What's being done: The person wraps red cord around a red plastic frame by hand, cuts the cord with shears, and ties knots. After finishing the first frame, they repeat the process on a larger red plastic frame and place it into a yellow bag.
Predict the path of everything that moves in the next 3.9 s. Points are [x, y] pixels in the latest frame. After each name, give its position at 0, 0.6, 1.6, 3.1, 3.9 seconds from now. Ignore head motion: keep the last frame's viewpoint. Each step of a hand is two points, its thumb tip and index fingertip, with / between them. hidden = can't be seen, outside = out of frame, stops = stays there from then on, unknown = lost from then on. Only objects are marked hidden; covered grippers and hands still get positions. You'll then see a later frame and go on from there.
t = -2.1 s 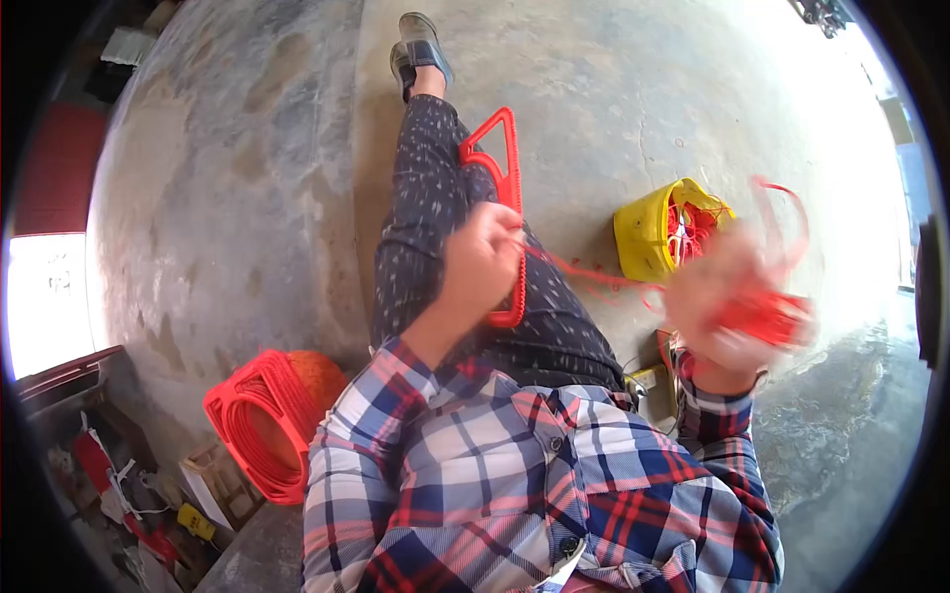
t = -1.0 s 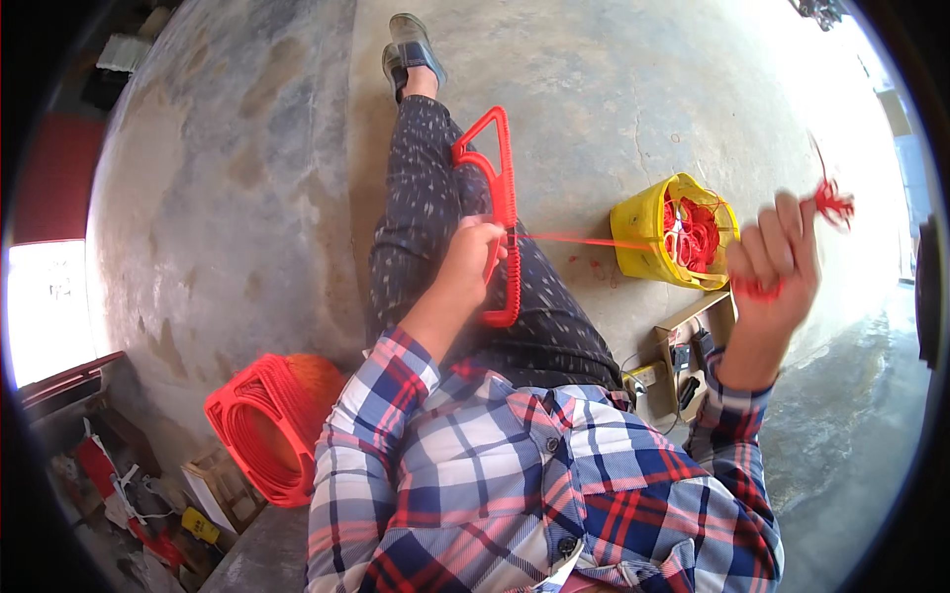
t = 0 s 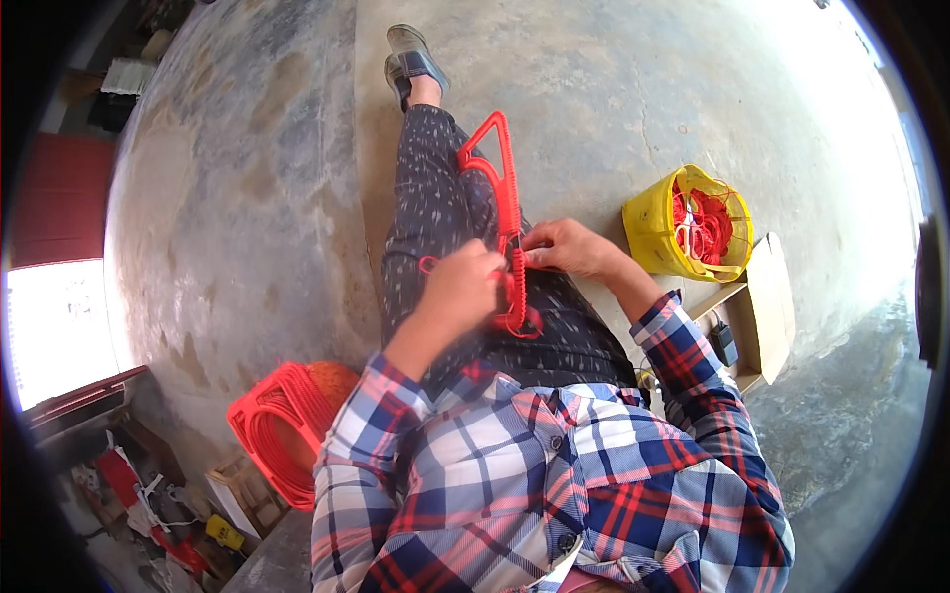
red cord bundle: [520, 296] [783, 212] [539, 238] [603, 182] [572, 270]
left hand: [489, 281]/[495, 268] [511, 250]/[523, 230] [514, 231]/[522, 230] [508, 201]/[510, 223] [557, 278]/[560, 269]
right hand: [527, 248]/[526, 249] [803, 183]/[799, 184] [515, 241]/[517, 256] [601, 195]/[585, 182] [586, 286]/[582, 307]

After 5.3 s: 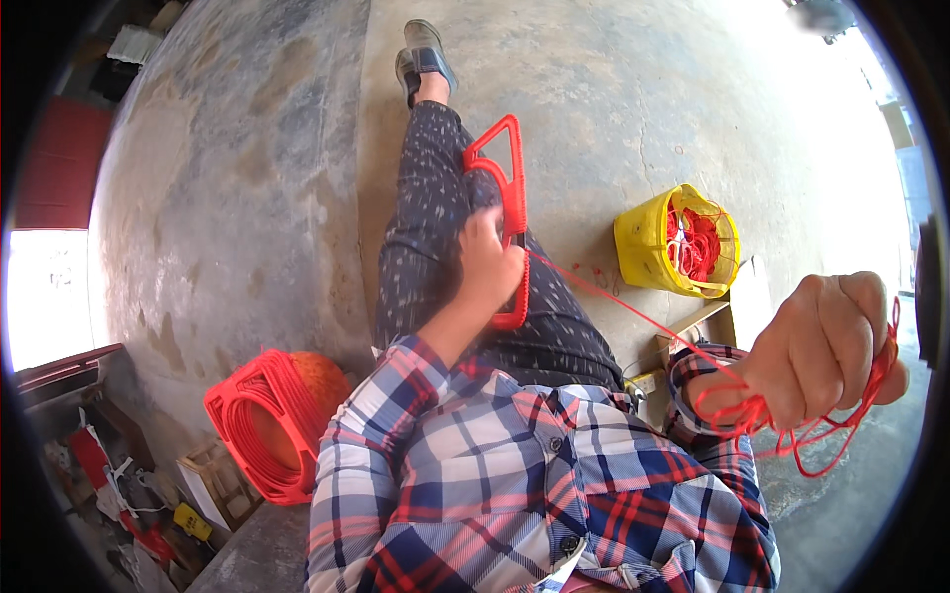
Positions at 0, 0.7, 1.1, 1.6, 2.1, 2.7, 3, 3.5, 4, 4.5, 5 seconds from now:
red cord bundle: [824, 400] [514, 250] [645, 162] [743, 235] [464, 226] [603, 197] [709, 371] [575, 276] [487, 239] [783, 176] [780, 258]
left hand: [511, 248]/[514, 227] [490, 243]/[485, 251] [511, 215]/[511, 222] [512, 238]/[507, 227] [458, 213]/[466, 205] [490, 235]/[488, 219] [507, 248]/[514, 235] [477, 230]/[475, 228] [465, 232]/[462, 226] [501, 217]/[499, 219] [508, 228]/[503, 222]
right hand: [893, 390]/[865, 346] [519, 256]/[518, 243] [664, 155]/[641, 157] [757, 226]/[744, 243] [589, 213]/[567, 220] [618, 161]/[606, 169] [752, 290]/[721, 313] [573, 285]/[575, 271] [526, 250]/[525, 237] [808, 147]/[802, 147] [790, 242]/[779, 242]

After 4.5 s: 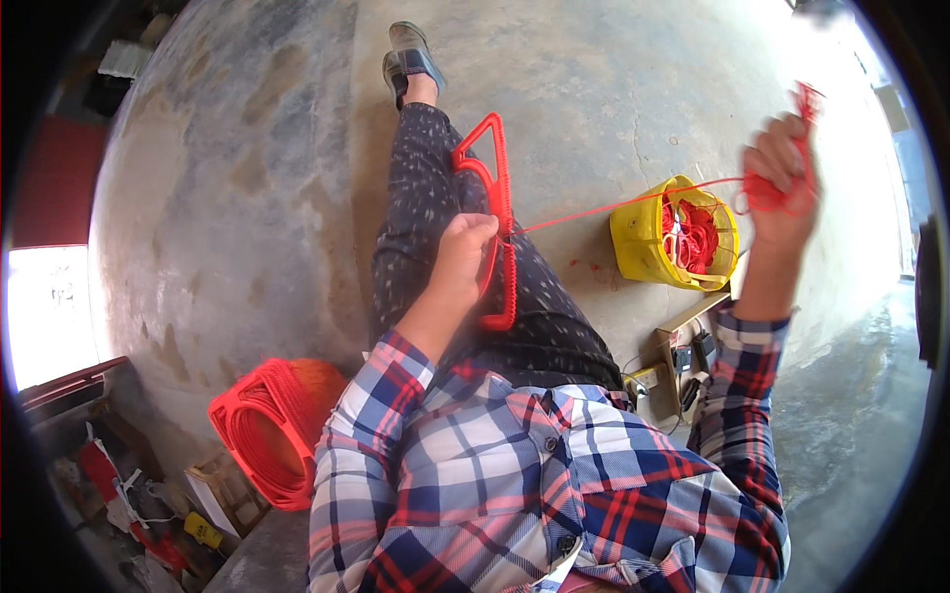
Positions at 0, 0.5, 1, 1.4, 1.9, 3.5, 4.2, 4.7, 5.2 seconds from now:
red cord bundle: [782, 166] [783, 250] [458, 233] [502, 270] [614, 212] [609, 154] [575, 216] [552, 225] [549, 236]
left hand: [496, 216]/[494, 218] [503, 227]/[498, 221] [417, 220]/[427, 200] [494, 272]/[490, 278] [495, 252]/[506, 233] [507, 204]/[505, 214] [503, 244]/[513, 228] [509, 236]/[509, 224] [507, 242]/[508, 237]
right hand: [807, 136]/[801, 135] [792, 234]/[782, 234] [588, 220]/[565, 259] [504, 280]/[501, 268] [625, 173]/[590, 159] [630, 149]/[606, 152] [560, 212]/[559, 221] [539, 227]/[539, 238] [533, 235]/[526, 242]

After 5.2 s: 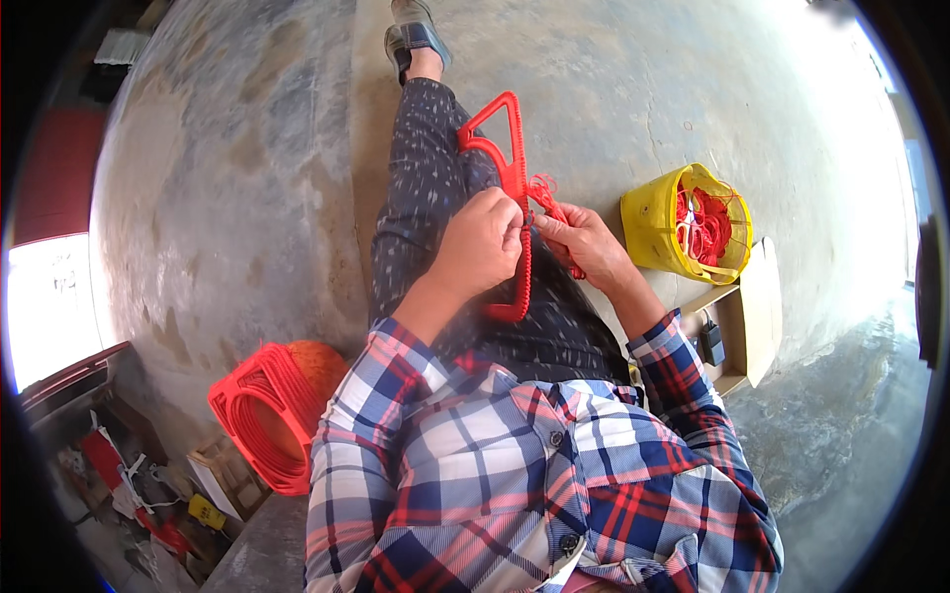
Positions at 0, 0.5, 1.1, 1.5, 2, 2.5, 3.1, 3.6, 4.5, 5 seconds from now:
red cord bundle: [555, 219] [548, 219] [551, 217] [592, 230] [578, 273] [542, 243] [518, 240] [845, 276] [517, 250] [683, 132]
left hand: [510, 226]/[512, 220] [508, 226]/[507, 219] [500, 217]/[497, 211] [510, 228]/[518, 210] [508, 240]/[515, 222] [529, 208]/[533, 207] [496, 239]/[492, 226] [513, 233]/[523, 217] [500, 236]/[490, 245] [508, 206]/[504, 208]
right hand: [538, 218]/[531, 226] [532, 219]/[531, 229] [537, 213]/[537, 221] [576, 232]/[580, 241] [567, 276]/[566, 279] [568, 219]/[542, 248] [533, 250]/[528, 233] [866, 247]/[840, 295] [523, 245]/[522, 240] [710, 120]/[688, 116]

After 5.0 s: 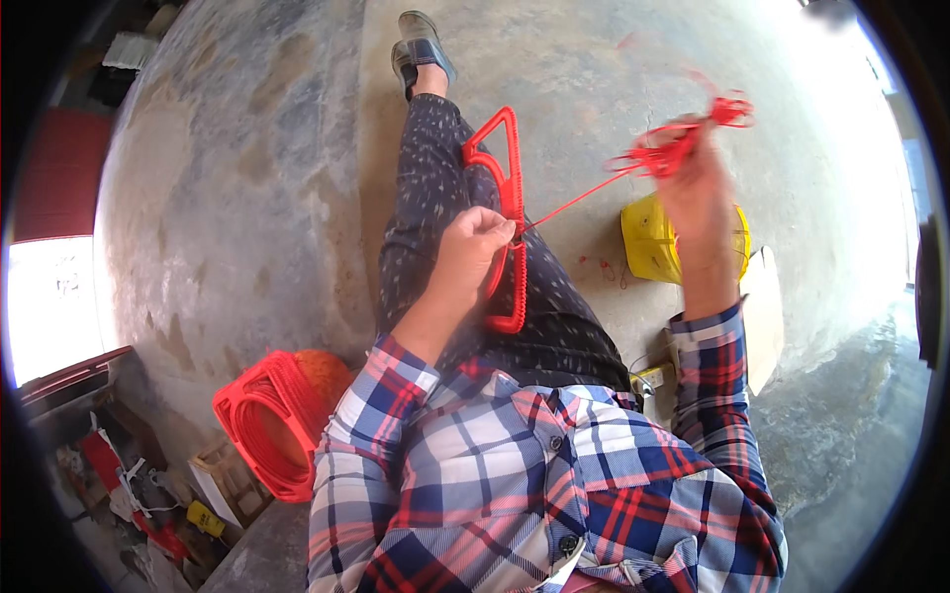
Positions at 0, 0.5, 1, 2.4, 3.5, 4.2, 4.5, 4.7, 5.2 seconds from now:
red cord bundle: [680, 144] [751, 255] [493, 219] [563, 230] [521, 264] [518, 219] [736, 159] [629, 192] [582, 223]
left hand: [511, 219]/[508, 221] [515, 245]/[520, 230] [477, 224]/[496, 212] [513, 243]/[523, 221] [508, 268]/[508, 267] [485, 205]/[491, 202] [497, 223]/[496, 211] [508, 242]/[505, 218] [515, 239]/[520, 228]
right hand: [706, 132]/[685, 128] [758, 239]/[743, 249] [577, 241]/[552, 283] [550, 218]/[563, 211] [530, 279]/[521, 265] [540, 215]/[530, 207] [726, 146]/[713, 149] [624, 191]/[606, 193] [567, 233]/[573, 245]

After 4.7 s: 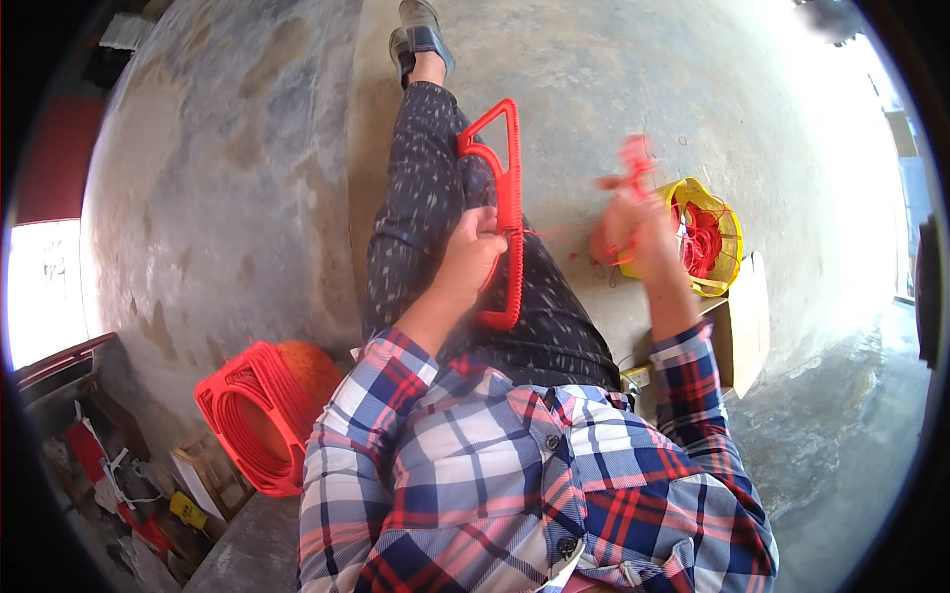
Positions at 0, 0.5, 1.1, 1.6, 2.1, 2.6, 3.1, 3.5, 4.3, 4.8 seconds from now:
red cord bundle: [631, 193] [580, 220] [599, 240] [411, 186] [526, 246] [693, 210] [639, 217] [573, 226] [686, 265] [522, 250]
left hand: [504, 236]/[501, 211] [512, 233]/[517, 223] [508, 240]/[506, 222] [419, 187]/[424, 175] [495, 237]/[494, 221] [513, 237]/[520, 220] [522, 231]/[522, 222] [517, 226]/[518, 218] [529, 229]/[528, 210] [499, 242]/[492, 255]
right hand: [626, 191]/[607, 192] [565, 230]/[570, 242] [605, 224]/[580, 247] [606, 226]/[575, 223] [534, 246]/[529, 249] [679, 194]/[676, 183] [623, 201]/[625, 194] [551, 223]/[552, 210] [679, 298]/[660, 269] [523, 262]/[515, 248]

